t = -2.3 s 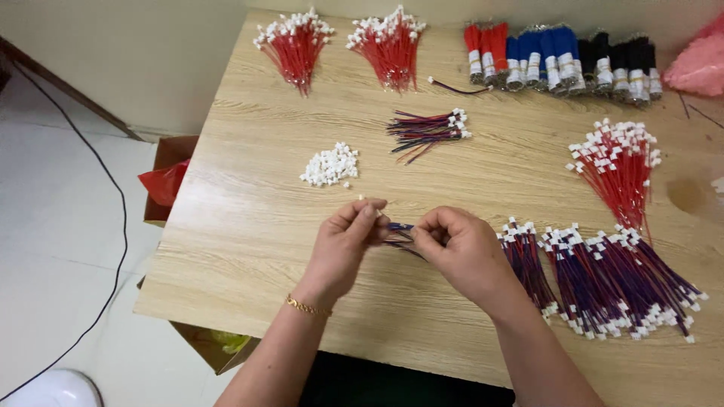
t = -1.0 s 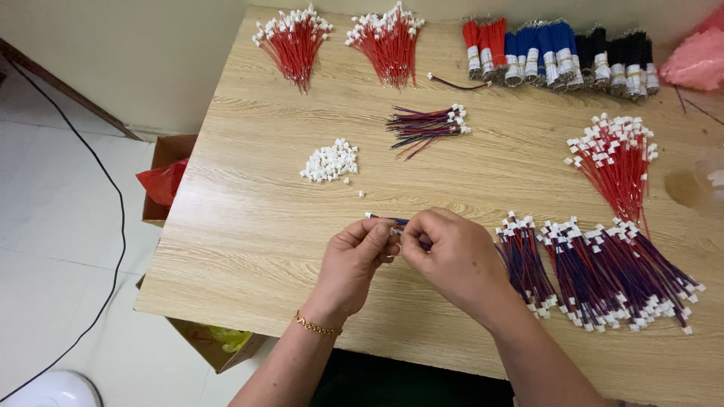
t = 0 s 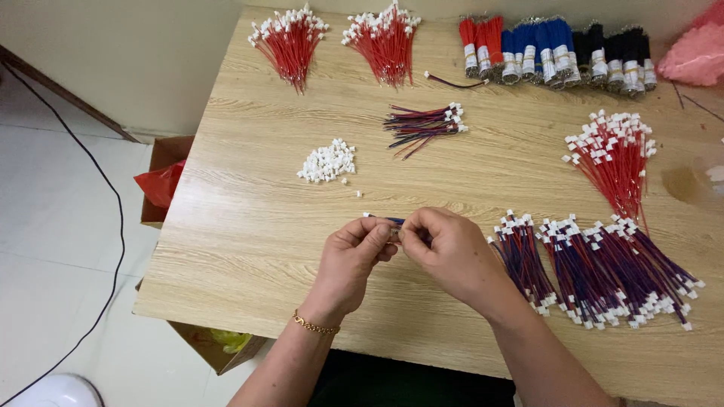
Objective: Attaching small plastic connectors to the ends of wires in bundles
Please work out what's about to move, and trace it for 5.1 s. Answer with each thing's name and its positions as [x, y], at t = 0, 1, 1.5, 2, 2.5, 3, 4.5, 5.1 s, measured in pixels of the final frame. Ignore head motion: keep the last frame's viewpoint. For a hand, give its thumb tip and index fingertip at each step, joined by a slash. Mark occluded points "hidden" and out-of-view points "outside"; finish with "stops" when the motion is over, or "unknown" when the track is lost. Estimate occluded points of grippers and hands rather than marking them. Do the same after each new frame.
red, blue and black wire set: hidden hidden hidden hidden hidden hidden [434, 137] [438, 252]
left hand: [388, 225]/[393, 224] [389, 224]/[393, 224] [371, 214]/[379, 217] [376, 214]/[384, 216] [378, 216]/[387, 216] [380, 209]/[383, 208] [378, 201]/[374, 180] [439, 255]/[448, 243]
right hand: [403, 234]/[407, 237] [400, 232]/[401, 233] [391, 233]/[386, 230] [396, 229]/[401, 231] [398, 223]/[405, 228] [414, 194]/[415, 186] [462, 141]/[459, 130] [450, 260]/[445, 253]

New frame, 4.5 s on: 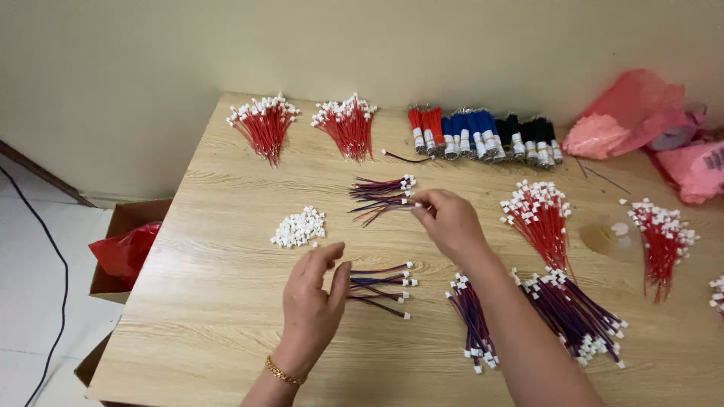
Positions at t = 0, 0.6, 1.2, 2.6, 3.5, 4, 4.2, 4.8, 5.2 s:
red, blue and black wire set: [391, 207] [397, 310] [384, 339] [393, 282] [344, 271] [343, 275] [343, 276] [345, 277] [348, 278]
left hand: [346, 266]/[342, 247] [399, 312]/[406, 301] [417, 348]/[416, 327] [378, 299]/[382, 299] [328, 278]/[330, 280] [341, 283]/[338, 272] [337, 278]/[338, 270] [333, 274]/[342, 277] [331, 273]/[338, 277]
right hand: [414, 210]/[412, 201] [407, 317]/[402, 310] [409, 340]/[412, 328] [421, 291]/[417, 279] [350, 266]/[347, 262] [346, 279]/[348, 280] [346, 278]/[348, 280] [346, 281]/[351, 286] [354, 277]/[352, 281]

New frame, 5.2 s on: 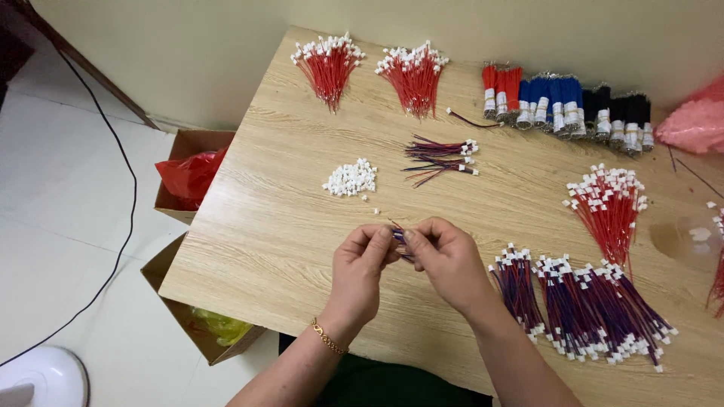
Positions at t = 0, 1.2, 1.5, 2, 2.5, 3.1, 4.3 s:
small white plastic connector: [364, 197] [364, 197] [364, 197] [364, 197] [365, 196] [381, 220] [391, 238]
left hand: [387, 228]/[393, 234] [386, 230]/[394, 231] [387, 230]/[391, 231] [383, 225]/[391, 231] [366, 205]/[361, 195] [377, 220]/[383, 211] [389, 239]/[394, 228]

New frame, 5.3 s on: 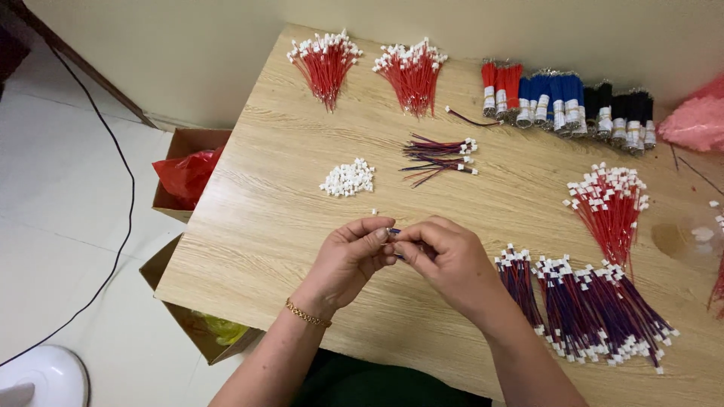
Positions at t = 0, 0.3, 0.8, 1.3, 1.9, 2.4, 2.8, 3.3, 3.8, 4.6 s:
red, blue and black wire set: [399, 234] [401, 234] [401, 234] [396, 254] [412, 255] [412, 255] [412, 255] hidden hidden hidden
red, blue and black wire set: hidden hidden hidden hidden [435, 162] [437, 155] [446, 155] [439, 217] [431, 227] [404, 230]
small white plastic connector: [390, 232] [390, 233] [391, 234] [385, 243] [379, 251] [379, 251] [379, 251] hidden hidden hidden
left hand: [384, 232]/[392, 224] [384, 234]/[392, 226] [387, 236]/[393, 227] [384, 259]/[386, 249] [372, 250]/[372, 243] [371, 252]/[374, 244] [377, 227]/[374, 206] [433, 223]/[439, 212] [383, 234]/[386, 235] [387, 237]/[391, 230]
right hand: [401, 243]/[396, 239] [406, 240]/[408, 240] [404, 239]/[407, 240] [405, 255]/[402, 252] [457, 167]/[460, 160] [462, 156]/[458, 150] [479, 167]/[478, 160] [448, 220]/[441, 207] [481, 226]/[479, 227] [409, 236]/[413, 238]

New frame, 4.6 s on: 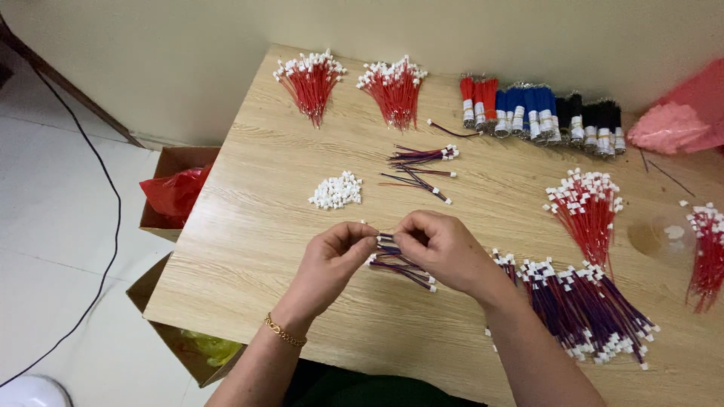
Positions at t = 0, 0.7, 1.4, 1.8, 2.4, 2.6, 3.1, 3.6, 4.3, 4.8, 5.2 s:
small white plastic connector: hidden hidden hidden hidden hidden hidden hidden hidden [364, 223] [368, 238] [373, 244]
left hand: [374, 243]/[378, 236] [385, 240]/[383, 236] [380, 234]/[382, 234] [380, 232]/[380, 236] [377, 231]/[381, 233] [375, 231]/[379, 232] [371, 237]/[373, 235] [339, 230]/[338, 222] [365, 228]/[364, 221] [365, 239]/[368, 227] [367, 245]/[372, 235]
right hand: [395, 241]/[399, 242] [400, 243]/[402, 244] [397, 239]/[398, 240] [393, 238]/[394, 241] [396, 241]/[398, 242] [395, 241]/[395, 243] [387, 240]/[382, 236] [390, 247]/[390, 251] [396, 238]/[395, 241] [392, 249]/[394, 254] [391, 253]/[395, 256]

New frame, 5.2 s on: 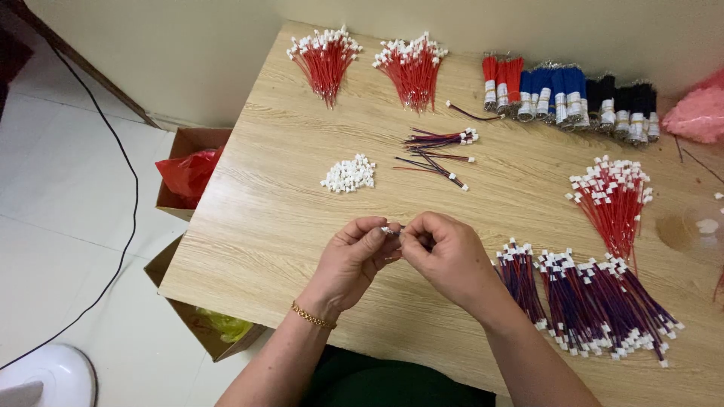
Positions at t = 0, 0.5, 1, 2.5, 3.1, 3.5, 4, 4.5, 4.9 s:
left hand: [379, 230]/[385, 220] [378, 228]/[386, 220] [382, 226]/[388, 219] [387, 231]/[389, 233] [374, 225]/[384, 226] [387, 232]/[393, 234] [380, 229]/[386, 236] [375, 230]/[385, 229] [378, 235]/[389, 230]

